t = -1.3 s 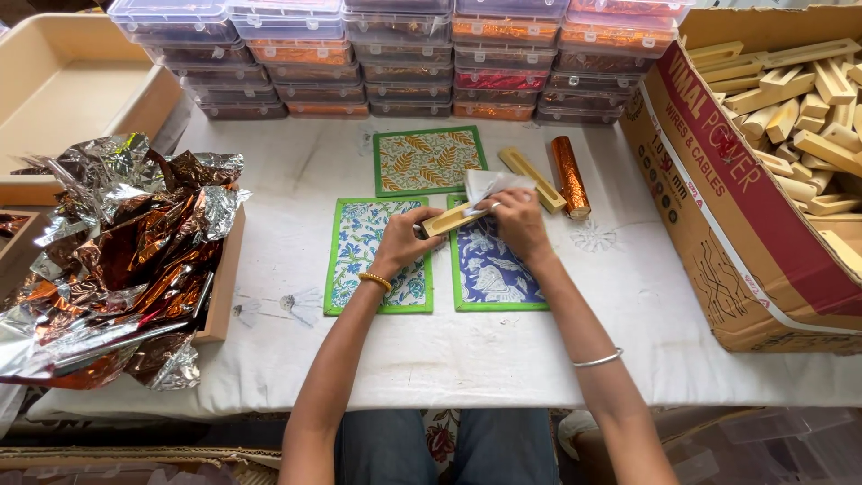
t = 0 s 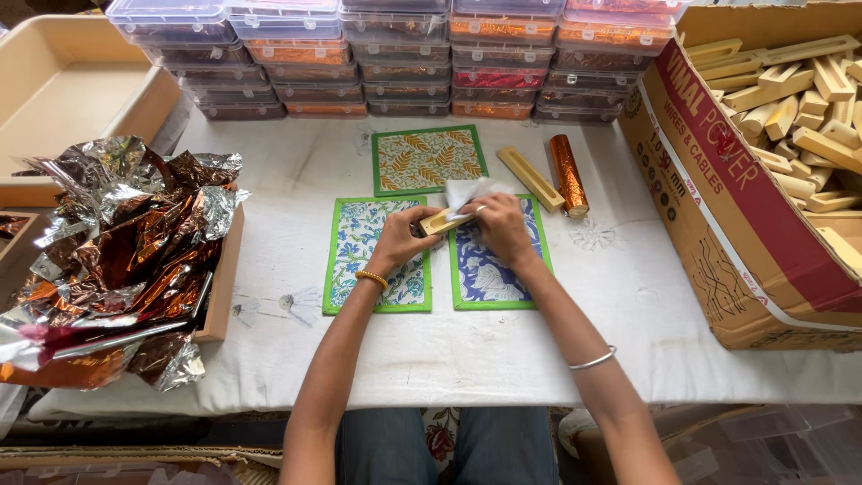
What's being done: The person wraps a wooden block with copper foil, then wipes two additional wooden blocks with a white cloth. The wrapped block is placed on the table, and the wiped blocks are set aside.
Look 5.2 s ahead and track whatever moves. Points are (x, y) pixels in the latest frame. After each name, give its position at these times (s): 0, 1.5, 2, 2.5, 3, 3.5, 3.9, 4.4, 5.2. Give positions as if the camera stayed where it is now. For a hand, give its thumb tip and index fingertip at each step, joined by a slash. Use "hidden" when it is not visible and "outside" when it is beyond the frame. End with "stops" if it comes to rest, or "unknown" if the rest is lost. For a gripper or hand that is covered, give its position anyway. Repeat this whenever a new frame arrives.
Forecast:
white cloth: (473, 195) (488, 182) (447, 207) (433, 215) (478, 193) (480, 192) (428, 224) (481, 198) (472, 196)
left hand: (440, 238)/(439, 212) (436, 236)/(430, 196) (431, 235)/(424, 184) (431, 236)/(425, 182) (431, 239)/(421, 180) (432, 238)/(423, 182) (426, 240)/(427, 189) (434, 239)/(428, 190) (432, 238)/(421, 182)
right hand: (475, 214)/(465, 211) (482, 195)/(492, 189) (447, 237)/(424, 208) (443, 240)/(424, 207) (475, 219)/(474, 181) (489, 216)/(477, 183) (426, 251)/(416, 213) (466, 218)/(476, 186) (469, 218)/(467, 187)

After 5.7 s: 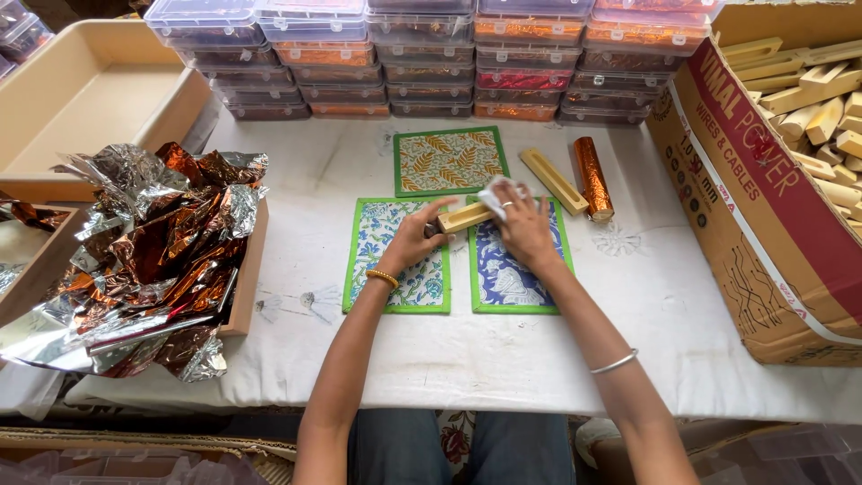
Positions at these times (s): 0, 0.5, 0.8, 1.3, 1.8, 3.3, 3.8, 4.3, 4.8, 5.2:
white cloth: (498, 197) (465, 211) (483, 202) (455, 224) (487, 206) (502, 200) (453, 215) (495, 202) (493, 198) (472, 206)
left hand: (453, 240)/(457, 197) (447, 230)/(452, 216) (451, 221)/(452, 227) (449, 230)/(456, 229) (445, 218)/(452, 222) (437, 209)/(439, 187) (443, 229)/(442, 187) (447, 229)/(449, 204) (447, 223)/(444, 209) (445, 220)/(442, 221)
right hand: (495, 214)/(495, 182) (470, 235)/(454, 202) (483, 226)/(475, 193) (460, 235)/(450, 208) (483, 216)/(488, 193) (508, 204)/(513, 190) (452, 237)/(451, 209) (487, 217)/(497, 193) (490, 213)/(499, 196) (472, 223)/(474, 207)

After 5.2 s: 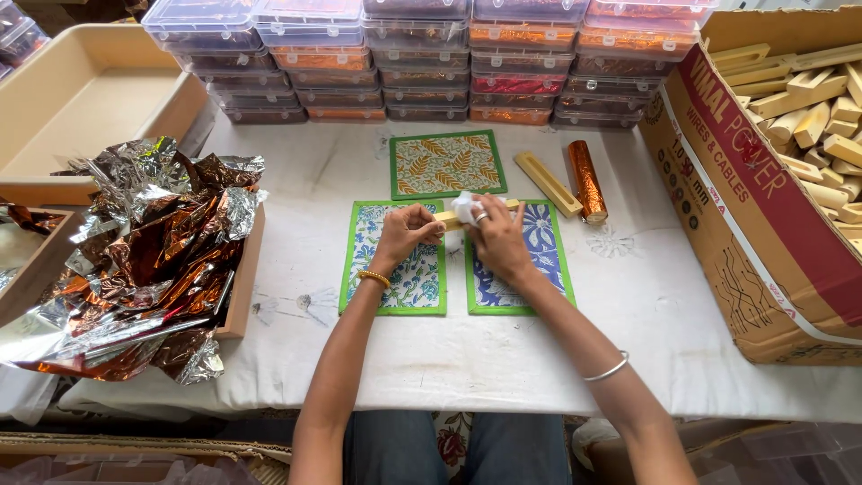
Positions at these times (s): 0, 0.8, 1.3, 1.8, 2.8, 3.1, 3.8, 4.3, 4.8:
white cloth: (466, 209) (466, 207) (498, 199) (490, 192) (508, 189) (513, 190) (508, 193) (503, 201) (510, 191)
left hand: (439, 223)/(436, 224) (441, 235)/(436, 226) (440, 232)/(436, 221) (456, 231)/(455, 229) (461, 226)/(460, 245) (445, 220)/(444, 241) (463, 238)/(447, 231) (461, 229)/(455, 250) (464, 228)/(463, 250)
right hand: (465, 225)/(467, 210) (470, 226)/(468, 203) (503, 209)/(506, 191) (486, 212)/(487, 185) (536, 186)/(512, 182) (529, 191)/(509, 185) (522, 196)/(498, 198) (513, 202)/(494, 205) (521, 194)/(505, 201)

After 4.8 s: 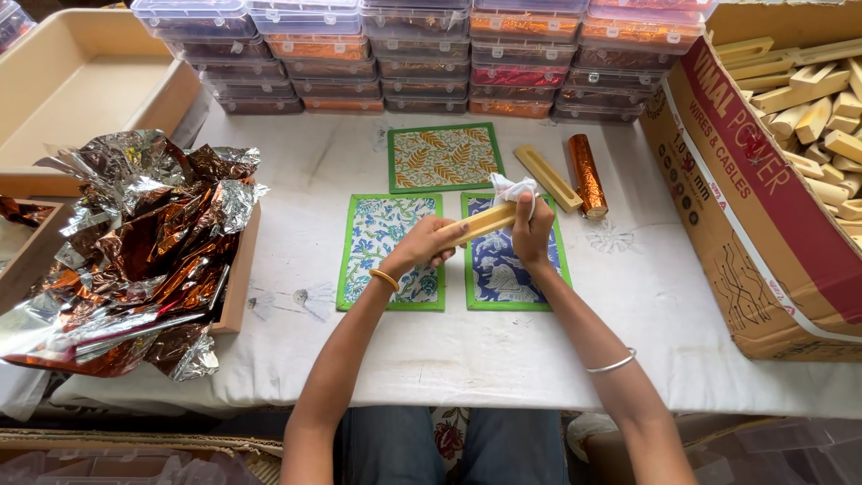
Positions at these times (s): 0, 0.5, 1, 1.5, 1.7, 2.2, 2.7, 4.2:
slotted wooden block: (482, 222) (485, 219) (484, 219) (485, 227) (485, 226) (495, 219) (459, 191) (510, 226)
white cloth: (513, 190) (515, 196) (511, 198) (514, 201) (515, 198) (528, 190) (476, 204) (537, 209)
left hand: (466, 226)/(464, 248) (471, 233)/(450, 235) (469, 234)/(447, 234) (475, 240)/(451, 236) (476, 235)/(459, 247) (480, 226)/(479, 255) (452, 204)/(459, 236) (499, 252)/(473, 249)
right hand: (524, 194)/(508, 199) (521, 196)/(508, 204) (512, 197)/(505, 209) (510, 195)/(508, 214) (513, 195)/(508, 212) (545, 193)/(521, 195) (494, 203)/(461, 201) (538, 191)/(532, 198)

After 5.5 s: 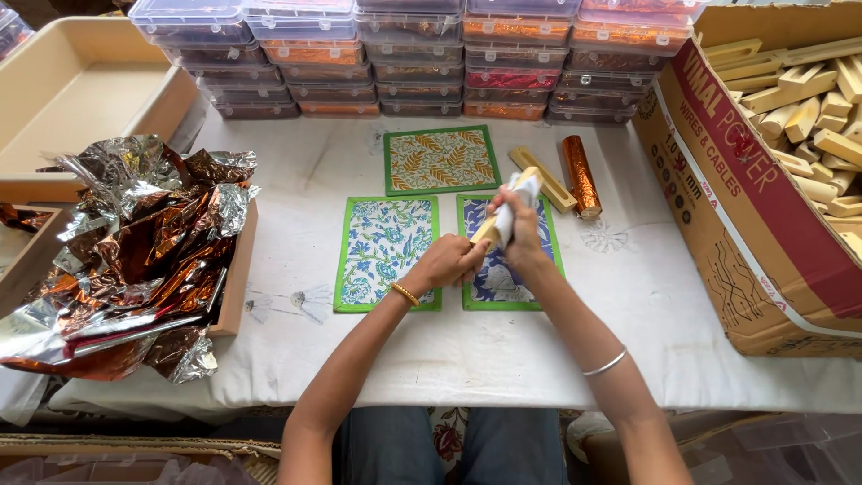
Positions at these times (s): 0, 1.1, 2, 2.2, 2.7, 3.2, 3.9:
slotted wooden block: (505, 209) (508, 231) (507, 224) (489, 213) (505, 229) (501, 210) (507, 200)
white cloth: (513, 205) (547, 198) (530, 209) (489, 224) (541, 200) (510, 206) (506, 210)
left hand: (488, 242)/(475, 273) (489, 250)/(474, 284) (482, 248)/(478, 282) (478, 244)/(474, 278) (481, 265)/(452, 267) (487, 255)/(470, 270) (480, 238)/(483, 271)
right hand: (502, 189)/(503, 191) (534, 182)/(536, 187) (515, 193)/(516, 202) (474, 213)/(475, 222) (525, 188)/(526, 190) (488, 197)/(490, 196) (483, 202)/(487, 203)

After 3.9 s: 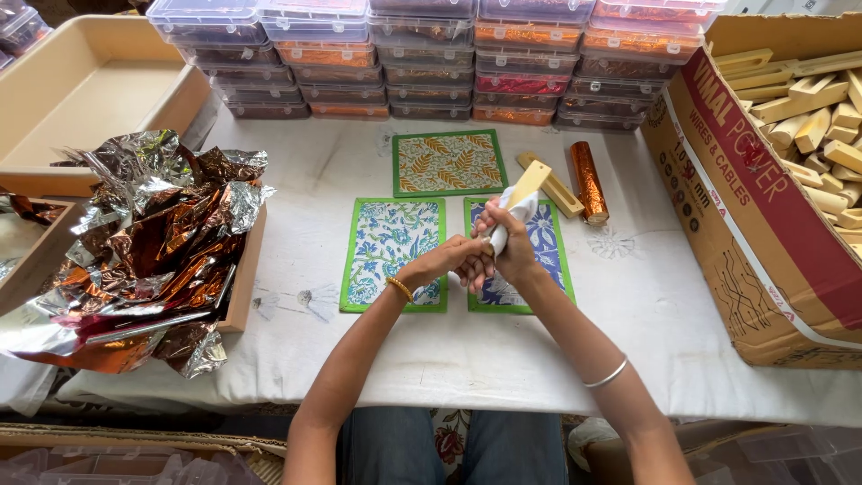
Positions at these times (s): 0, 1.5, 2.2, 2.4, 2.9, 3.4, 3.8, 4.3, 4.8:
slotted wooden block: (513, 205) (461, 236) (457, 239) (456, 241) (459, 232) (463, 225) (482, 234) (474, 237) (466, 221)
white cloth: (512, 214) (467, 239) (475, 237) (472, 235) (479, 228) (490, 197) (505, 213) (498, 210) (497, 212)
left hand: (485, 241)/(487, 274) (445, 215)/(440, 221) (445, 225)/(438, 226) (465, 260)/(440, 238) (438, 221)/(428, 227) (473, 246)/(446, 230) (465, 237)/(451, 240) (478, 264)/(460, 254) (458, 235)/(444, 210)
right hand: (490, 206)/(493, 207) (470, 251)/(472, 234) (478, 254)/(477, 232) (484, 224)/(485, 215) (465, 250)/(473, 216) (478, 220)/(498, 190) (518, 196)/(497, 212) (491, 211)/(496, 204) (498, 193)/(486, 206)

